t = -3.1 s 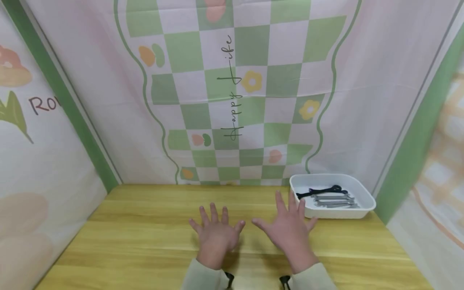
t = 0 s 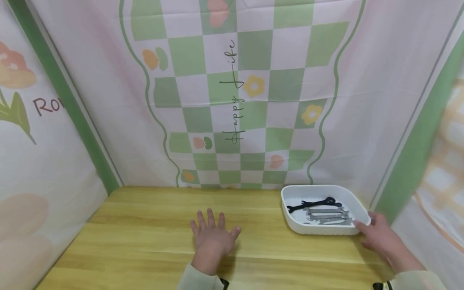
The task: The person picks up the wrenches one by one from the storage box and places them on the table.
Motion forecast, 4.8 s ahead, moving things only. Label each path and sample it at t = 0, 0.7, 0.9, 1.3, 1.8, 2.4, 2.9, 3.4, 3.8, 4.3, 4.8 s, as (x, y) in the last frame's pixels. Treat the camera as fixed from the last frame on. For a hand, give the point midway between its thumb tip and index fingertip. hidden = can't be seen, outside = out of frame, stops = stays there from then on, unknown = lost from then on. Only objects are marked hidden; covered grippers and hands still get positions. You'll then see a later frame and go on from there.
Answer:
white plastic storage box: hidden (322, 216) (322, 216) (320, 216) (313, 221) (309, 221) (301, 223) (293, 225) (286, 227) (277, 229) (271, 229)
black combination wrench: hidden (308, 210) (308, 210) (306, 211) (299, 215) (297, 215) (291, 217) (284, 219) (277, 220) (269, 221) (264, 222)
small purple wrench: hidden (320, 209) (320, 209) (318, 210) (312, 214) (310, 215) (303, 216) (297, 219) (291, 220) (283, 221) (278, 222)

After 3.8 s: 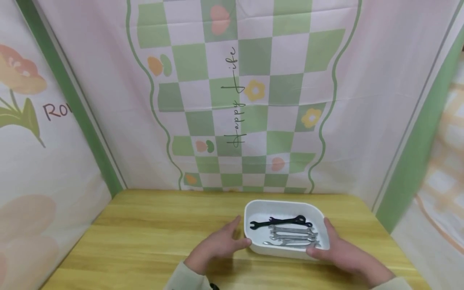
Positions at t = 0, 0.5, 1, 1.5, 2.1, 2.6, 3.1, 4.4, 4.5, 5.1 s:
white plastic storage box: (286, 229) (277, 230) (271, 231) (264, 232) (257, 239) (252, 245) (250, 248) stops
black combination wrench: (278, 222) (270, 223) (265, 224) (259, 225) (252, 231) (249, 236) (247, 239) stops
small purple wrench: (291, 222) (283, 223) (278, 224) (272, 225) (266, 231) (262, 236) (261, 239) stops
left hand: (255, 227) (251, 230) (246, 230) (239, 233) (231, 240) (227, 247) (224, 252) stops
right hand: (328, 233) (319, 234) (312, 235) (306, 236) (297, 243) (294, 250) (290, 253) (294, 256) stops

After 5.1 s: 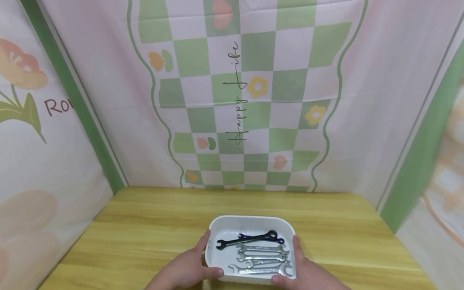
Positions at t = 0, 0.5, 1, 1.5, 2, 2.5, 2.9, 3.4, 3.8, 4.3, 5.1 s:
right hand: (296, 255) (297, 256) (296, 256) (297, 256) (300, 255) (326, 224) (329, 193) (303, 186) (276, 195) (251, 223) (255, 239)

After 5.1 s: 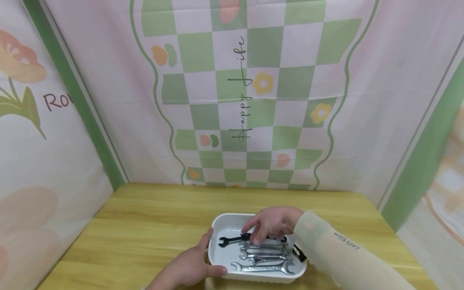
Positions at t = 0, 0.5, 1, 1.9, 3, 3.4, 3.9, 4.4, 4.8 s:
black combination wrench: (249, 238) (249, 238) (249, 237) (249, 241) (248, 227) (250, 209) (258, 192) (264, 189) (271, 193)
right hand: (258, 237) (261, 235) (260, 240) (258, 242) (256, 230) (258, 208) (267, 193) (273, 188) (279, 185)

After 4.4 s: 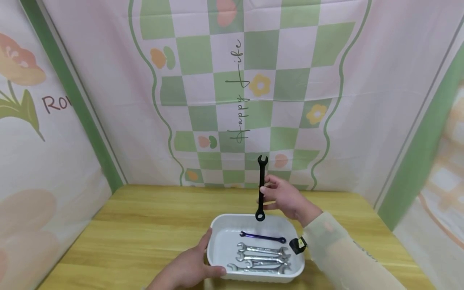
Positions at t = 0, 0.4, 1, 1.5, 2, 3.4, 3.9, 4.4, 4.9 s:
black combination wrench: (262, 188) (269, 193) (295, 206) (323, 244) (328, 255) (375, 260) (378, 259) stops
right hand: (271, 188) (277, 185) (301, 194) (326, 232) (331, 245) (377, 254) unknown

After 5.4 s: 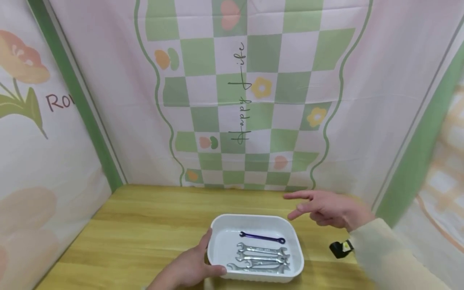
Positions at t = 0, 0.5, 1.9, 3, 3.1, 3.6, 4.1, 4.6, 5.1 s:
small purple wrench: (262, 237) (262, 237) (260, 239) (260, 240) (260, 240) (262, 244) (262, 248) (261, 247) (258, 248)
right hand: (300, 203) (267, 223) (264, 236) (264, 239) (264, 239) (264, 241) (265, 247) (263, 247) (258, 245)

